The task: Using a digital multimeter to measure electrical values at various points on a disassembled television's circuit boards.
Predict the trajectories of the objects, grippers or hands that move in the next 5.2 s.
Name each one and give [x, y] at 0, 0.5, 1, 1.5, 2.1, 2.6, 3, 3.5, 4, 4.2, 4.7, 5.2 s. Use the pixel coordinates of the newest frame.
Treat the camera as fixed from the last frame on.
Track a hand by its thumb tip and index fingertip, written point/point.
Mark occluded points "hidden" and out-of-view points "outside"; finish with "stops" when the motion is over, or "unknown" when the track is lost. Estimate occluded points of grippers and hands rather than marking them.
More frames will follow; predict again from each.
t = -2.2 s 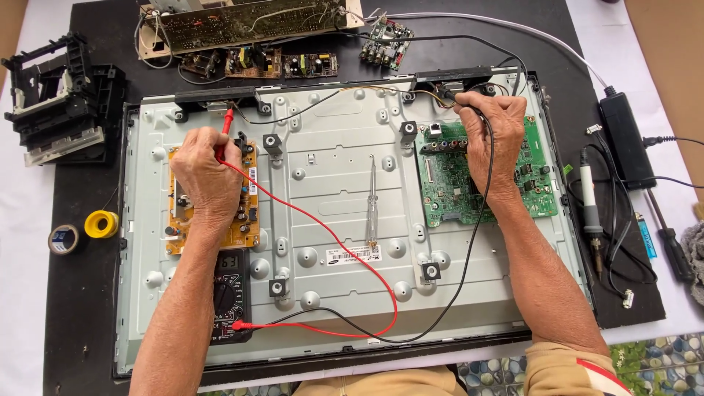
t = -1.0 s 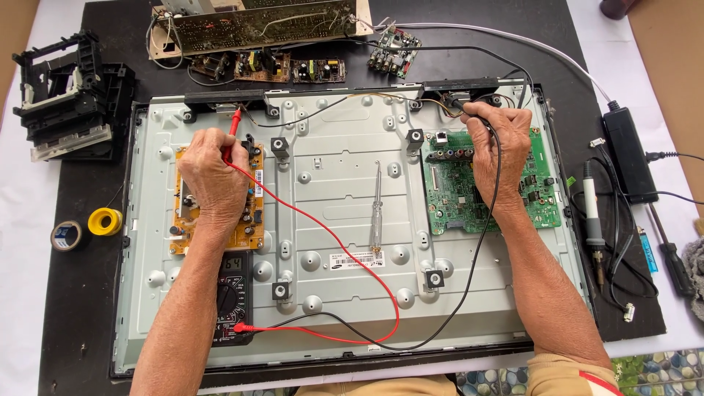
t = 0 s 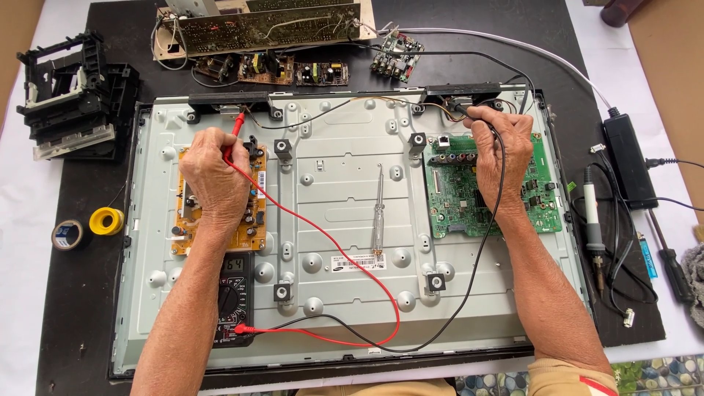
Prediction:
red multimeter probe: [235, 131] [235, 131] [234, 127] [235, 130] [236, 129] [235, 130] [235, 128] [237, 135] [241, 142] stops
left hand: [235, 141]/[235, 145] [236, 139]/[235, 142] [235, 139]/[235, 144] [237, 141]/[236, 146] [236, 140]/[235, 144] [236, 140]/[234, 145] [237, 140]/[236, 144] [239, 143]/[237, 149] [244, 148]/[240, 152] stops

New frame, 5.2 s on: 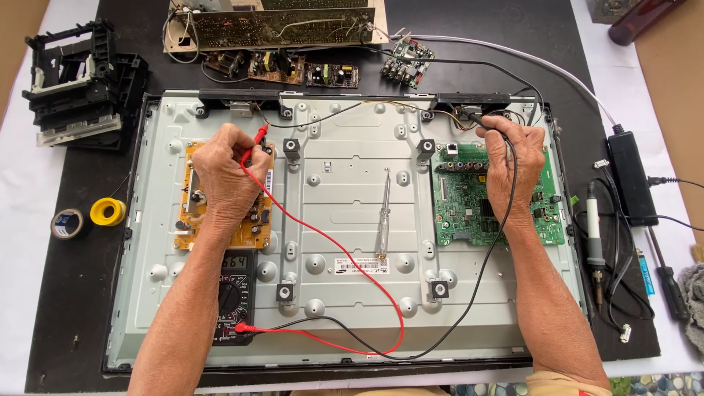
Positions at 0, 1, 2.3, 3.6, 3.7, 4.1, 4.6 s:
black multimeter probe: [481, 123] [477, 124] [478, 123] [491, 131] [492, 133] [490, 124] [478, 122]
right hand: [491, 129]/[484, 121] [487, 132]/[481, 123] [487, 131]/[480, 122] [511, 127]/[494, 129] [517, 126]/[496, 128] [507, 123]/[492, 120] [486, 129]/[480, 121]

